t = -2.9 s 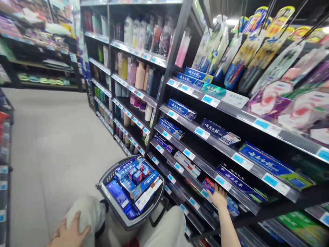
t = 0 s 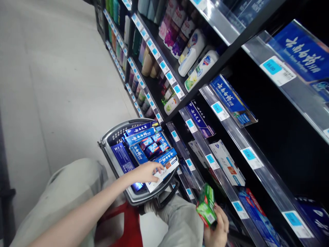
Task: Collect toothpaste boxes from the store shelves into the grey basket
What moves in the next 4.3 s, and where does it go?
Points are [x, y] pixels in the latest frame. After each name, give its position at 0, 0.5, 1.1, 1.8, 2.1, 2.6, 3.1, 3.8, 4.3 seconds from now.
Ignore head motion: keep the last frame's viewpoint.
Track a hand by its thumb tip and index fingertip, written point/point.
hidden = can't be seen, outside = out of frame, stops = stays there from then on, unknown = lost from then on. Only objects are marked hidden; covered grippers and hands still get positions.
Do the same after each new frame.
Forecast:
green and red Colgate toothpaste box: [207, 204] [196, 215] [177, 200] [177, 202] [178, 202] [188, 213] [192, 173] [182, 149] [177, 152]
left hand: [157, 181]/[164, 171] [156, 197]/[170, 190] [161, 180]/[151, 199] [160, 179]/[153, 199] [160, 178]/[153, 196] [154, 209]/[164, 194] [162, 150]/[169, 147] [159, 149]/[163, 144] [159, 149]/[164, 142]
right hand: [207, 215]/[213, 209] [211, 234]/[218, 217] [202, 209]/[199, 202] [203, 213]/[201, 204] [203, 213]/[202, 206] [205, 214]/[205, 202] [201, 179]/[208, 173] [184, 152]/[190, 146] [179, 156]/[185, 150]

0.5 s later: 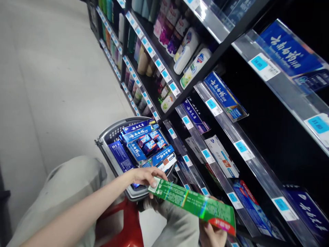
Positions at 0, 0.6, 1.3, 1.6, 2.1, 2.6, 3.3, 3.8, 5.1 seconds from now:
green and red Colgate toothpaste box: [192, 204] [174, 192] [174, 194] [175, 194] [185, 203] [188, 167] [178, 144] [173, 148] [198, 168]
left hand: [154, 188]/[167, 183] [158, 173]/[149, 192] [158, 173]/[151, 192] [157, 172]/[151, 190] [152, 201]/[162, 188] [159, 147]/[166, 144] [156, 146]/[160, 141] [156, 146]/[161, 140] [160, 164]/[166, 154]
right hand: [206, 221]/[213, 206] [198, 200]/[195, 194] [199, 203]/[197, 196] [199, 204]/[198, 197] [201, 203]/[201, 194] [197, 172]/[204, 167] [180, 148]/[186, 142] [176, 151]/[182, 146] [203, 175]/[213, 173]

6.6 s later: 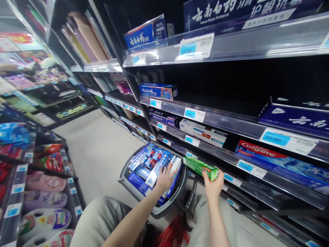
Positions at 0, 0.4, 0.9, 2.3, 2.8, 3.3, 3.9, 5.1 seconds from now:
green and red Colgate toothpaste box: [202, 167] [203, 168] [172, 178] hidden [112, 158] [135, 151] stops
left hand: [172, 178]/[177, 170] [170, 188]/[174, 173] [149, 191]/[158, 185] unknown
right hand: [204, 170]/[214, 168] [205, 170]/[215, 168] [186, 184]/[192, 171] [178, 196]/[175, 185] unknown

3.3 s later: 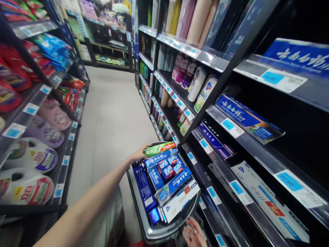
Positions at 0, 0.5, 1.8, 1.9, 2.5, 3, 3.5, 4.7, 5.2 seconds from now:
green and red Colgate toothpaste box: hidden hidden hidden [252, 227] outside outside outside outside hidden
left hand: [149, 157]/[152, 147] [164, 165]/[163, 162] [162, 240]/[166, 236] [166, 242]/[169, 239] [169, 241]/[174, 224] [160, 237]/[169, 225] [153, 246]/[169, 222] outside outside

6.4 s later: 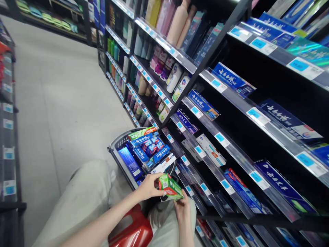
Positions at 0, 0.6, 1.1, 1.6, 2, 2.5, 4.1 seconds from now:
green and red Colgate toothpaste box: [170, 187] [161, 186] [138, 174] [141, 166] [140, 164] [141, 163] [138, 161]
left hand: [166, 193]/[169, 178] [148, 178]/[149, 170] [121, 175]/[114, 174] [130, 156]/[127, 151] [135, 154]/[132, 150] [138, 165]/[132, 155] [150, 182]/[151, 182]
right hand: [181, 200]/[179, 192] [175, 193]/[174, 188] [179, 187]/[173, 186] [179, 188]/[173, 187] [180, 187]/[174, 187] [174, 184]/[169, 185] [221, 200]/[223, 197]

